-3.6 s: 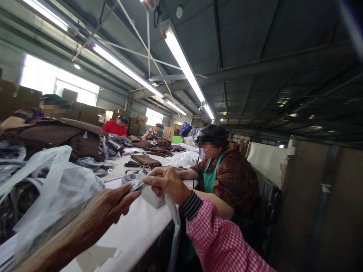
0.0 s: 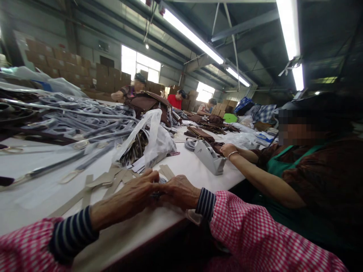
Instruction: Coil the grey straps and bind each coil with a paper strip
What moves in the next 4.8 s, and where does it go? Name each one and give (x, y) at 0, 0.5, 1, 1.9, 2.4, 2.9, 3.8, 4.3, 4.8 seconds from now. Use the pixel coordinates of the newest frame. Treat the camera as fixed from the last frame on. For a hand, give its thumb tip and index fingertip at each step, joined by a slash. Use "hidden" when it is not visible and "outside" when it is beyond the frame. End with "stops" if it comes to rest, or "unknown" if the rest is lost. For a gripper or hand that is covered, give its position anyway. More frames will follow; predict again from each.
right hand: (158, 201)/(158, 193) (165, 200)/(161, 195) (172, 200)/(174, 198) (155, 199)/(157, 202) (179, 184)/(179, 185) (154, 201)/(159, 201) (168, 206)/(172, 208) (169, 208)/(171, 213) (174, 205)/(179, 209)

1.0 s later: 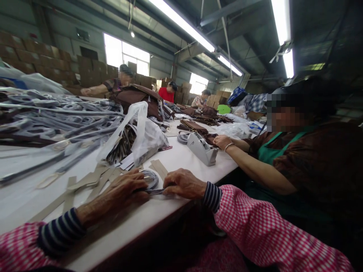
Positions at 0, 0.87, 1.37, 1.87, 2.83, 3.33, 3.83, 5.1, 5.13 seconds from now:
grey strap with metal clasp: (150, 181) (145, 181) (149, 181) (146, 181) (149, 181) (149, 181) (150, 184) (142, 158) (144, 153)
right hand: (163, 193)/(165, 191) (145, 195)/(148, 197) (169, 178)/(169, 178) (145, 196)/(150, 195) (159, 200)/(163, 201) (160, 202)/(162, 206) (166, 198)/(171, 202) (172, 162)/(171, 163) (170, 164)/(171, 165)

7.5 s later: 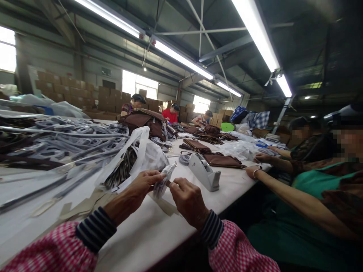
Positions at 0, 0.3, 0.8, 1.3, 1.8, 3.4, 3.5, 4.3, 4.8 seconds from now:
grey strap with metal clasp: (163, 182) (173, 185) (170, 195) (166, 203) (166, 194) (169, 196) (169, 195) (170, 178) (171, 168)
beige paper strip: (167, 183) (172, 198) (171, 198) (171, 199) (170, 200) (169, 205) (170, 204) (171, 180) (172, 167)
left hand: (170, 177)/(165, 183) (176, 193)/(171, 199) (173, 206)/(172, 207) (169, 196)/(167, 193) (169, 203)/(167, 201) stops
right hand: (174, 188)/(170, 189) (176, 203)/(172, 207) (174, 205)/(173, 207) (171, 205)/(169, 199) (169, 201)/(171, 200) (177, 210)/(167, 205) (177, 210)/(167, 204) (217, 170)/(218, 173) (218, 169)/(219, 170)

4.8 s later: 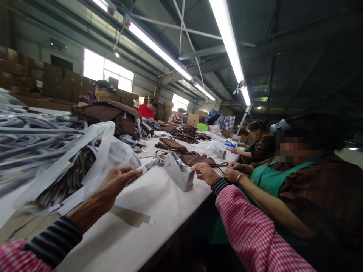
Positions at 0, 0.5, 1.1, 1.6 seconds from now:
grey strap with metal clasp: (141, 171) (137, 177) (153, 173) (150, 171)
beige paper strip: (143, 169) (138, 176) (156, 173) (152, 171)
left hand: (144, 170)/(141, 176) (144, 168)/(142, 175) (156, 175)/(152, 179) (153, 172)/(149, 178)
right hand: (192, 168)/(193, 169) (193, 180)/(197, 181) (161, 175)/(166, 183) (155, 173)/(159, 180)

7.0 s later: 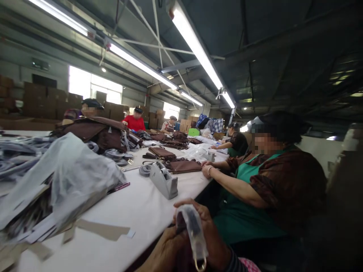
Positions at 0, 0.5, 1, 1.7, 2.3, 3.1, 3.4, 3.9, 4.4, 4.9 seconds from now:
grey strap with metal clasp: (192, 227) (144, 197) (133, 194) (124, 218) (146, 199) (149, 213) (142, 215) (132, 194) (151, 206) (125, 190)
left hand: (195, 237)/(198, 245) (131, 186)/(134, 182) (129, 194)/(130, 194) (138, 199)/(136, 220) (140, 200)/(149, 207) (150, 213)/(150, 231) (148, 203)/(148, 224) (134, 175)/(141, 179) (148, 213)/(142, 226) (121, 178)/(126, 188)
right hand: (182, 215)/(177, 210) (153, 199)/(163, 206) (134, 190)/(146, 200) (139, 206)/(142, 205) (156, 181)/(159, 185) (150, 210)/(156, 211) (149, 202)/(151, 207) (132, 232)/(120, 246) (161, 191)/(169, 189) (139, 209)/(133, 223)

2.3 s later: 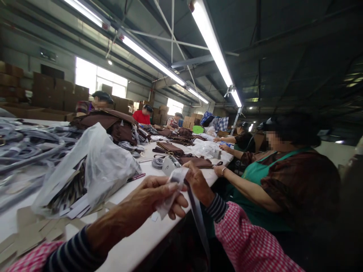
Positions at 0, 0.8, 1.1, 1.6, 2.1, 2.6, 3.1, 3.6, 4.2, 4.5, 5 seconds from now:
grey strap with metal clasp: (176, 185) (177, 198) (171, 200) (162, 180) (180, 192) (155, 176) (151, 173) (169, 192) (152, 174) (159, 177) (159, 196)
left hand: (177, 184)/(182, 192) (179, 197)/(177, 214) (176, 190)/(175, 207) (168, 163)/(170, 167) (180, 197)/(172, 209) (152, 165)/(159, 174) (157, 177)/(155, 184) (170, 176)/(173, 201) (155, 162)/(164, 169) (168, 181)/(167, 183) (169, 210)/(161, 208)
right hand: (181, 171)/(182, 175) (180, 195)/(182, 197) (176, 188)/(175, 194) (164, 212)/(151, 224) (189, 179)/(194, 179) (167, 194)/(160, 206) (169, 211)/(160, 230) (179, 167)/(175, 178) (158, 208)/(150, 217) (158, 225)/(141, 236) (179, 205)/(179, 196)

